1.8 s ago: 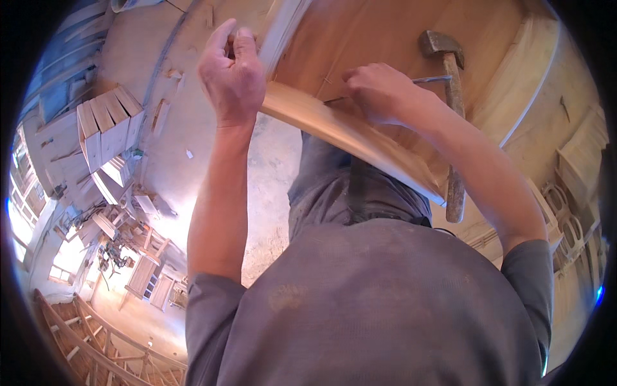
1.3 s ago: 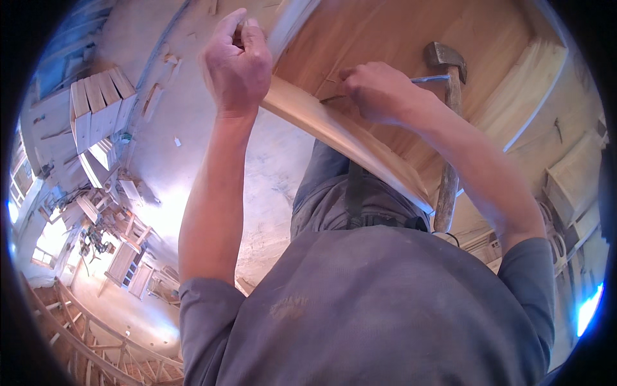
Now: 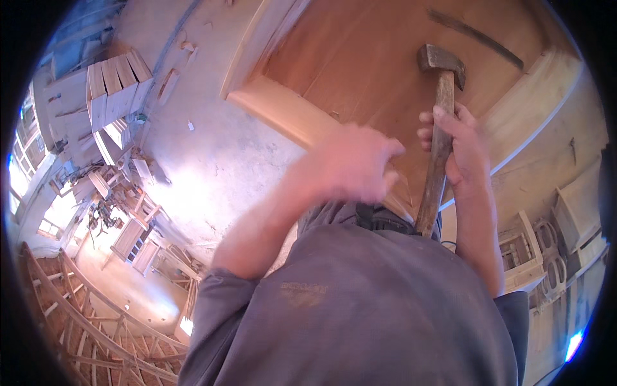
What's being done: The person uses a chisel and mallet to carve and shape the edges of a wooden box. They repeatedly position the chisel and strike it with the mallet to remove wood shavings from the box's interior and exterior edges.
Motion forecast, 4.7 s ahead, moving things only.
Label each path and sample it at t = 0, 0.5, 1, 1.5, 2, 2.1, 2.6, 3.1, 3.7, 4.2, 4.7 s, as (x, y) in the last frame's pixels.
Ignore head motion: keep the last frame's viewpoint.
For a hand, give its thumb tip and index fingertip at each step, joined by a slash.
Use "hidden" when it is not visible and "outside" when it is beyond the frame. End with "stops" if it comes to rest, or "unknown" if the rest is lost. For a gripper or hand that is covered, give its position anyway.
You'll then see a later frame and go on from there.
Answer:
hatchet-style hammer with wooden handle: (443, 121) (352, 113) (357, 111) (383, 86) (349, 86) (344, 94) (343, 101) (404, 40) (406, 48) stops
left hand: (382, 169)/(386, 151) (236, 100)/(252, 88) (234, 102)/(256, 83) (233, 106)/(252, 87) (237, 106)/(263, 89) (238, 103)/(260, 89) (236, 101)/(260, 81) (233, 105)/(261, 85) (241, 98)/(260, 86) (237, 97)/(268, 89) (236, 96)/(270, 91)
right hand: (443, 104)/(441, 96) (351, 122)/(343, 79) (356, 126)/(348, 83) (365, 106)/(368, 89) (335, 99)/(338, 87) (334, 104)/(336, 90) (333, 105)/(336, 94) (381, 37)/(384, 23) (280, 73)/(287, 70) (312, 97)/(327, 93) (329, 92)/(342, 89)

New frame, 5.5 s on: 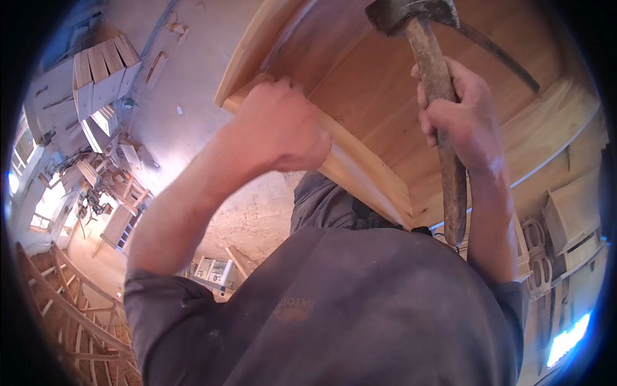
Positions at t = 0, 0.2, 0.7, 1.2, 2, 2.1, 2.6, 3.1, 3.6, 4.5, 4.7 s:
hatchet-style hammer with wooden handle: (440, 95) (433, 111) (384, 121) (372, 119) (477, 122) (482, 131) (533, 211) (518, 210) (494, 247) (413, 170) (408, 174)
left hand: (317, 128)/(292, 118) (324, 133)/(301, 122) (338, 144)/(350, 135) (233, 86)/(207, 80) (279, 132)/(261, 102) (320, 127)/(295, 92) (345, 152)/(311, 135) (375, 67)/(367, 44) (497, 56)/(494, 53) (312, 83)/(309, 70) (307, 78)/(307, 67)
right hand: (426, 101)/(416, 82) (426, 123)/(417, 109) (369, 134)/(376, 124) (363, 129)/(361, 116) (454, 116)/(450, 79) (459, 121)/(454, 79) (526, 237)/(540, 180) (504, 244)/(517, 194) (467, 278)/(489, 241) (412, 186)/(404, 131) (408, 191)/(399, 136)

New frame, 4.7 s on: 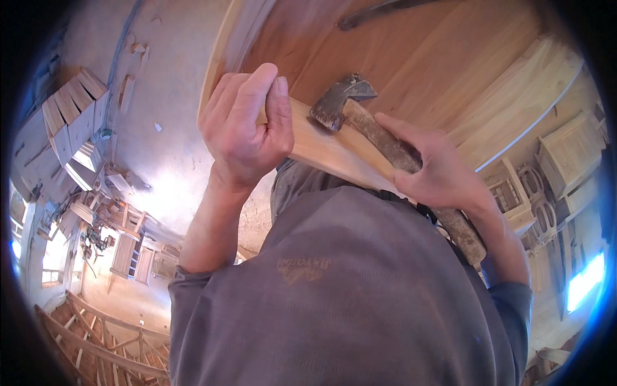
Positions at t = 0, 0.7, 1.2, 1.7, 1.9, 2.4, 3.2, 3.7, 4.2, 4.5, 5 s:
hatchet-style hammer with wooden handle: (397, 152) (474, 170) (464, 206) (475, 233) (469, 222) (478, 213) (508, 186) (508, 176) (504, 178) (502, 174) (512, 173)
flat metal chisel: (381, 9) (381, 9) (416, 53) (440, 94) (437, 103) (425, 106) (427, 110) (424, 113) (423, 114) (422, 114) (437, 87)
left hand: (277, 78)/(274, 68) (349, 83)/(337, 63) (396, 4)/outside (421, 95)/(429, 86) (425, 104)/(425, 98) (417, 105)/(418, 105) (420, 115)/(419, 114) (418, 118)/(418, 114) (415, 120)/(417, 116) (416, 120)/(417, 116) (425, 96)/(422, 90)
right hand: (401, 169)/(381, 116) (472, 202)/(494, 148) (461, 236)/(485, 197) (471, 254)/(484, 219) (460, 246)/(470, 215) (471, 237)/(483, 202) (508, 198)/(528, 151) (508, 188)/(523, 139) (508, 188)/(517, 137) (504, 189)/(511, 134) (512, 167)/(509, 125)

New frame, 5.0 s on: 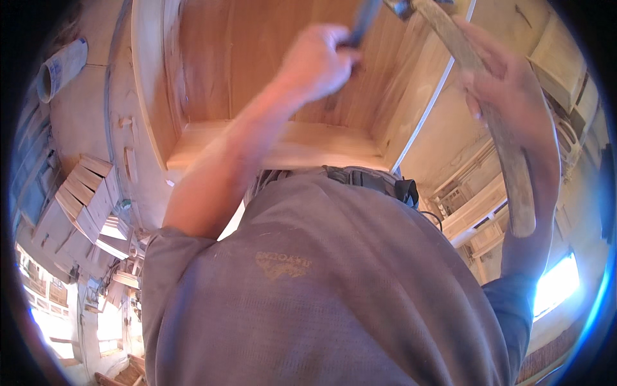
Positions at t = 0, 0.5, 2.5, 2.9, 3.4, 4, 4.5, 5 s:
hatchet-style hammer with wooden handle: (487, 92) (458, 20) outside stops
flat metal chisel: (351, 43) (331, 119) (345, 46) (344, 48) (354, 57) (343, 50) (345, 42) (347, 51)
left hand: (355, 58)/(354, 54) (344, 127)/(364, 115) (239, 131)/(242, 119) (240, 131)/(245, 119) (235, 141)/(250, 120) (236, 134)/(246, 118) (238, 131)/(247, 118) (237, 133)/(251, 117)
right hand: (466, 79)/(445, 39) outside (331, 78)/(336, 64) (330, 79)/(335, 68) (340, 92)/(344, 80) (334, 85)/(336, 70) (332, 74)/(333, 62) (333, 88)/(339, 71)

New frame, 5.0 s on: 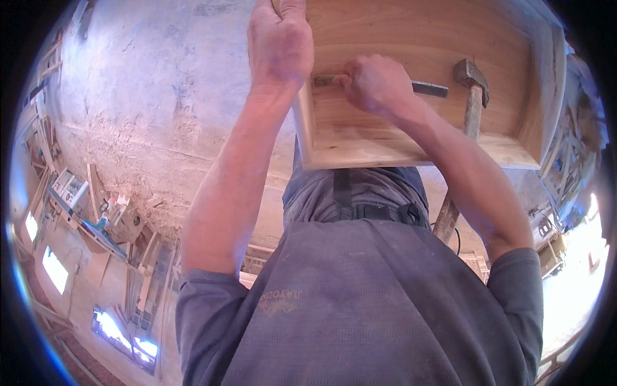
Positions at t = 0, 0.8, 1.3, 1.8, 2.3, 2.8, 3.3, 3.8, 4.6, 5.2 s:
hatchet-style hammer with wooden handle: (471, 125) (471, 125) (471, 125) (471, 125) (471, 125) (471, 125) (471, 125) (451, 146) (449, 186) (464, 204)
flat metal chisel: (381, 84) (381, 84) (382, 82) (394, 85) (405, 88) (400, 66) (450, 139) (398, 63) (391, 96) (389, 107)
left hand: outside/(301, 3) outside/(301, 4) outside/(299, 2) outside/(292, 11) outside (447, 130)/(481, 107) (445, 148)/(469, 135) (429, 63)/(412, 73) (410, 109)/(383, 112) (406, 119)/(382, 119)
right hand: (338, 82)/(354, 83) (341, 78)/(353, 80) (341, 79)/(355, 81) (357, 79)/(363, 78) (374, 84)/(372, 80) (405, 79)/(381, 63) (450, 83)/(433, 75) (463, 101)/(458, 93) (438, 201)/(460, 158) (447, 214)/(485, 172)

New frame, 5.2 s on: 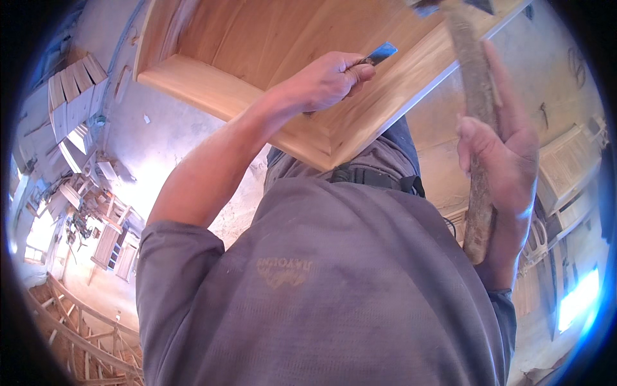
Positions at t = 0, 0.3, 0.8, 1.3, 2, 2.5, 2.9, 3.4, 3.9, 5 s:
hatchet-style hammer with wooden handle: (480, 106) (469, 110) (485, 121) (470, 128) (432, 4) stops
flat metal chisel: (353, 74) (355, 79) (360, 81) (362, 87) (417, 92) (348, 69) (349, 74) (352, 70) (353, 76) (298, 50)
left hand: (375, 71)/(358, 88) (378, 76)/(361, 92) (384, 78)/(364, 93) (379, 73)/(367, 88) (458, 153)/(471, 127) (248, 178)/(245, 162) (259, 154)/(248, 151) (257, 155)/(253, 145) stops
right hand: (460, 135)/(471, 56) (461, 145)/(469, 69) (461, 146)/(473, 76) (463, 147)/(460, 81) (347, 46)/(356, 63) (321, 98)/(336, 87) (323, 108)/(332, 95) (319, 101)/(327, 91) (323, 103)/(332, 92) (293, 72)/(292, 72)

